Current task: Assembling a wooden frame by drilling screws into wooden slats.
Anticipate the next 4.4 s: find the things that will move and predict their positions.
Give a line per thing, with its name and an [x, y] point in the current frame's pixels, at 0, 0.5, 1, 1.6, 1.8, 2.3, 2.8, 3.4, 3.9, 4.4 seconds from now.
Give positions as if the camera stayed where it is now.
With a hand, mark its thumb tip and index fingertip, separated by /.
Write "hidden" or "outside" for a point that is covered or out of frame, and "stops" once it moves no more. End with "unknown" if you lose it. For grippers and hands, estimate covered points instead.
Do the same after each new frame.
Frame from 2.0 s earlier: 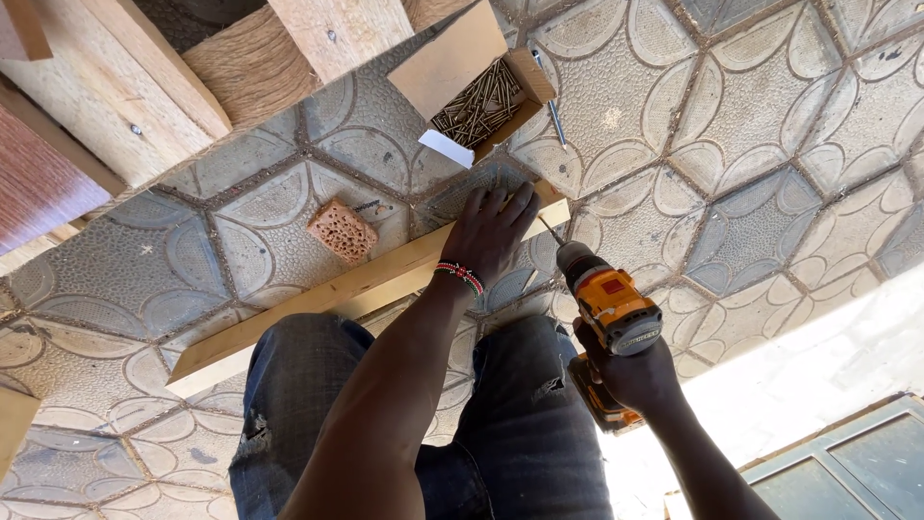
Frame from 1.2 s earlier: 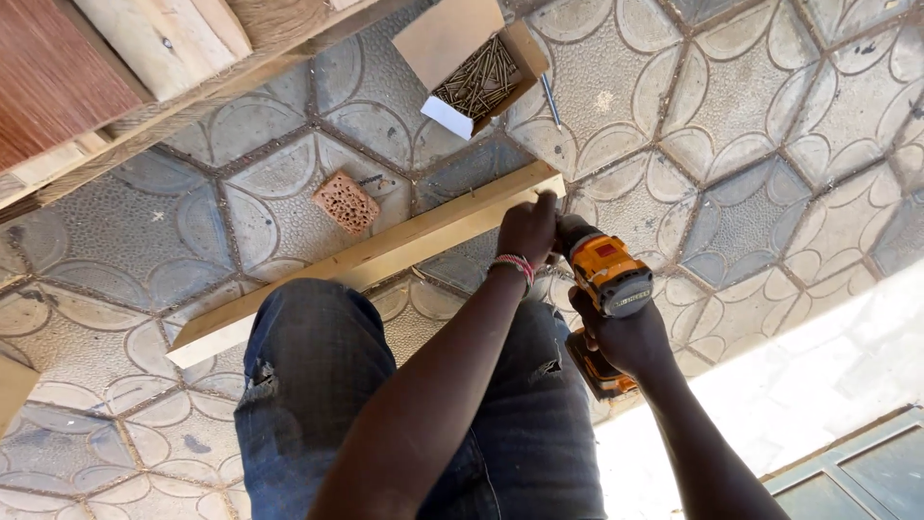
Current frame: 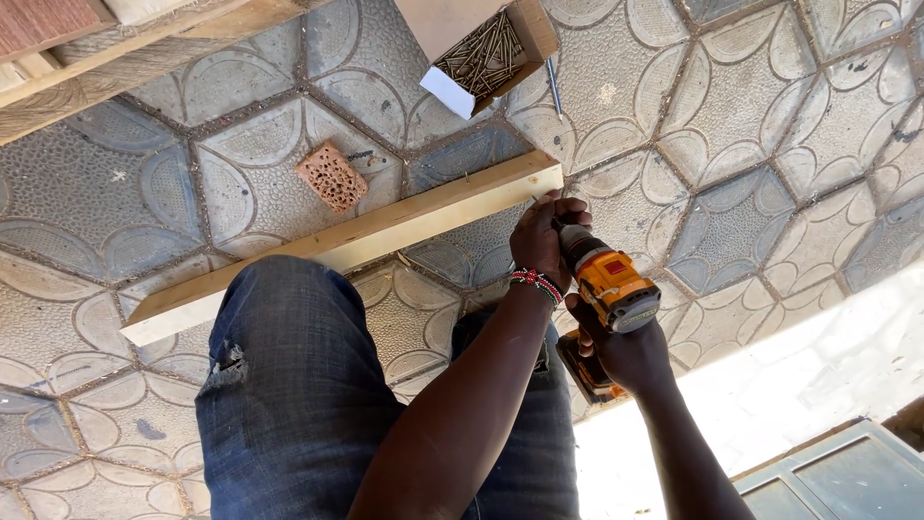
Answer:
orange cordless drill: [612, 286] [616, 284] [621, 287] [625, 287] [625, 286] [606, 283] [600, 277] [595, 269] [588, 246] [598, 275]
long pale wooden slat: [346, 243] [346, 243] [346, 243] [346, 243] [346, 243] [346, 243] [339, 242] [340, 239] [336, 227] [343, 237]
brass screw: hidden hidden [539, 204] [537, 204] [536, 204] [535, 209] [530, 203] [530, 198] [524, 179] [531, 202]
left hand: [546, 200]/[555, 193] [546, 198]/[555, 193] [551, 201]/[555, 192] [548, 201]/[558, 190] [547, 201]/[558, 192] [507, 217]/[499, 206] [489, 189]/[493, 176] [483, 191]/[498, 175] [491, 179]/[489, 157] [504, 196]/[498, 175]
right hand: [570, 306]/[578, 336] [573, 308]/[583, 351] [577, 300]/[587, 339] [628, 300]/[639, 328] [633, 300]/[644, 327] [605, 306]/[615, 329] [606, 325]/[615, 345] [601, 328]/[609, 346] [605, 331]/[613, 346] [612, 317]/[620, 330]

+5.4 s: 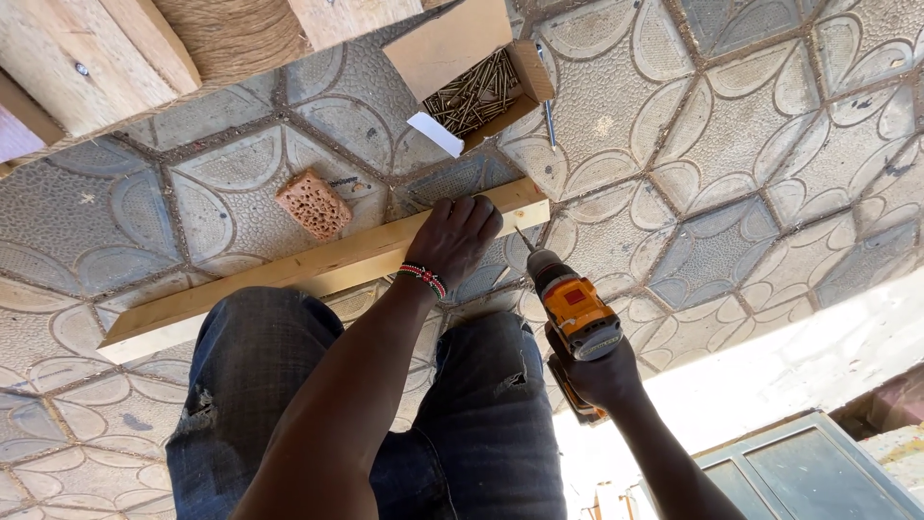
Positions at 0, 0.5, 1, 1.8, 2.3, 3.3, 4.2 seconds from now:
orange cordless drill: [577, 311] [575, 312] [568, 310] [562, 305] [557, 300] [559, 270] [581, 270]
long pale wooden slat: [328, 267] [329, 265] [329, 260] [332, 256] [329, 251] [365, 244] [365, 244]
brass screw: [520, 233] [521, 233] [520, 232] [517, 228] [511, 222] [507, 210] [525, 216]
left hand: [480, 227]/[487, 210] [481, 226]/[487, 210] [482, 223]/[486, 207] [479, 219]/[485, 204] [475, 213]/[482, 201] [601, 251]/[603, 228] [603, 250]/[620, 256]
right hand: [580, 318]/[587, 326] [573, 306]/[581, 311] [565, 298]/[574, 301] [564, 296]/[572, 296] [560, 294]/[568, 293] [553, 285]/[561, 280] [550, 287]/[560, 276]

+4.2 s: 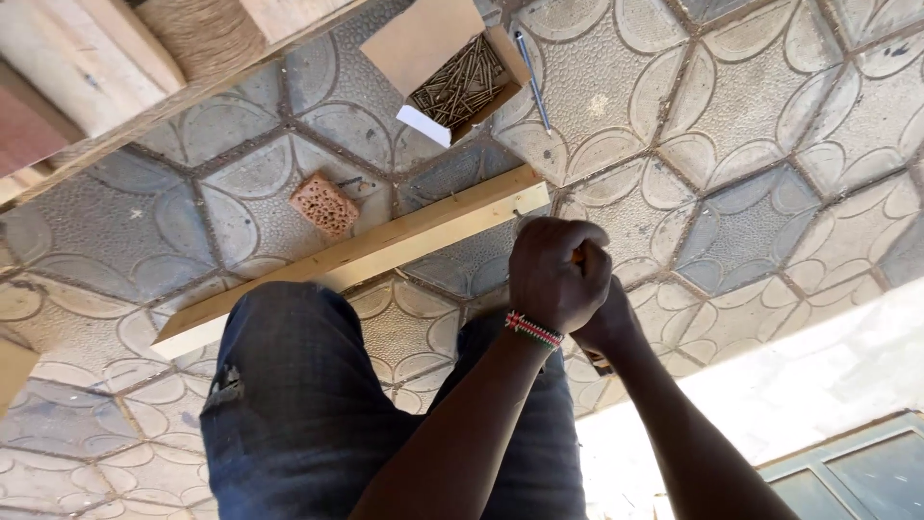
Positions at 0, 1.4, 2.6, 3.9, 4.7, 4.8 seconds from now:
orange cordless drill: [579, 264] [530, 294] [497, 307] [494, 335] [468, 357] [462, 365]
brass screw: [517, 214] [529, 184] stops
left hand: [588, 238]/[607, 243] [427, 102]/[422, 105] [316, 168]/[302, 163] [386, 248]/[393, 238] [395, 254]/[404, 256] [403, 257]/[405, 255]
right hand: [556, 285]/[568, 275] [529, 323]/[536, 282] [500, 324]/[515, 281] [500, 365]/[490, 320] [459, 385]/[464, 324] [456, 390]/[466, 325]

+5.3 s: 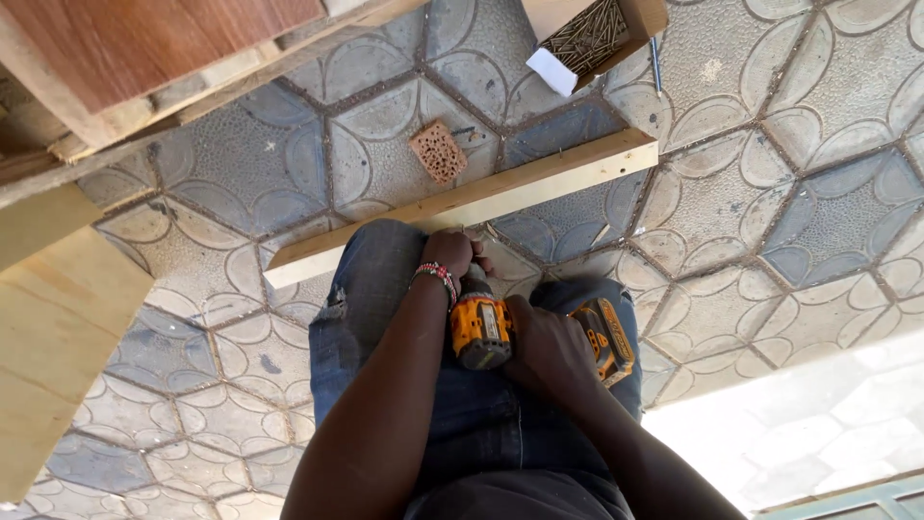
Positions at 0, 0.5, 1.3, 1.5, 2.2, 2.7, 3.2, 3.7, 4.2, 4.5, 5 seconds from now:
orange cordless drill: [481, 326] [481, 324] [480, 309] [478, 305] [477, 297] [525, 301] [522, 299] [527, 299] [524, 296] stops
left hand: [465, 232]/[482, 237] [464, 238]/[472, 232] [463, 233]/[478, 235] [459, 233]/[476, 236] [466, 230]/[468, 236] [487, 260]/[509, 258] [487, 266]/[505, 264] [491, 263]/[506, 261] [491, 260]/[506, 255] stops
right hand: [499, 357]/[514, 316] [496, 350]/[515, 320] [480, 321]/[510, 317] [482, 319]/[507, 314] [483, 314]/[505, 310] [484, 313]/[502, 310] [486, 312]/[501, 309] [489, 305]/[504, 300] [486, 300]/[502, 299] stops

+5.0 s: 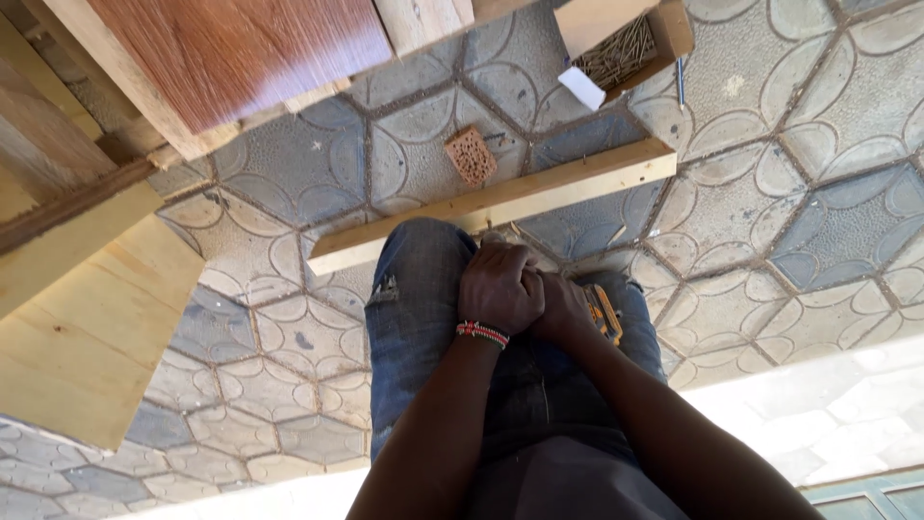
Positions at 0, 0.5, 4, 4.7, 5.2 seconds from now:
orange cordless drill: [552, 293] [550, 289] [609, 289] [660, 301] [663, 338]
left hand: [521, 260]/[534, 258] [518, 258]/[531, 256] [579, 249]/[560, 242] [618, 257]/[590, 247] [600, 279]/[574, 265]

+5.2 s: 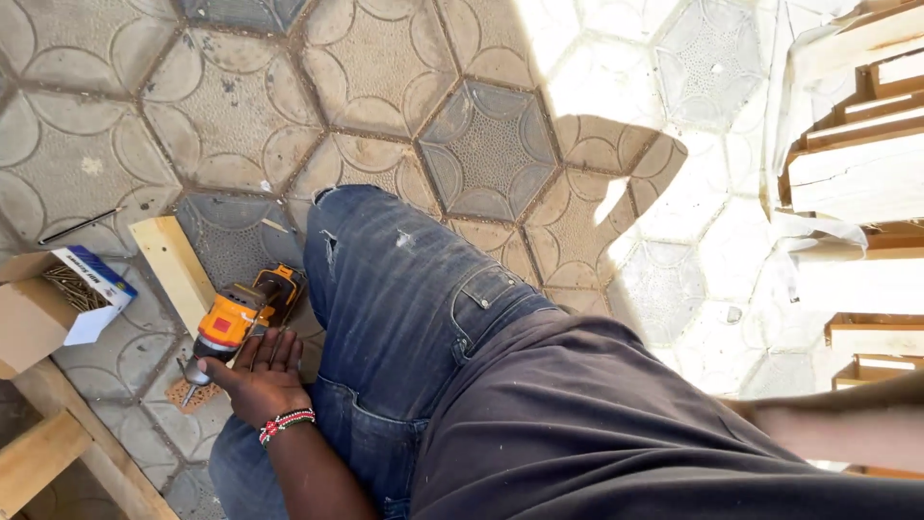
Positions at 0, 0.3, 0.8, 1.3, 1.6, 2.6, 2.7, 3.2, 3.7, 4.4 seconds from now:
orange cordless drill: [231, 319] [224, 330] [239, 339] [251, 309] [237, 330] [333, 126] [349, 117] [339, 162] [282, 167] [282, 167]
long pale wooden slat: [199, 303] [199, 303] [199, 303] [199, 303] [199, 303] [239, 381] [231, 396] [210, 396] [174, 382] [154, 373]
left hand: [202, 361]/[258, 343] [195, 364]/[250, 349] [204, 364]/[256, 354] [232, 338]/[277, 330] [217, 367]/[274, 348] [291, 410]/[276, 410] [284, 418]/[268, 415] [250, 430]/[294, 433] [247, 422]/[308, 434] [226, 410]/[174, 373]

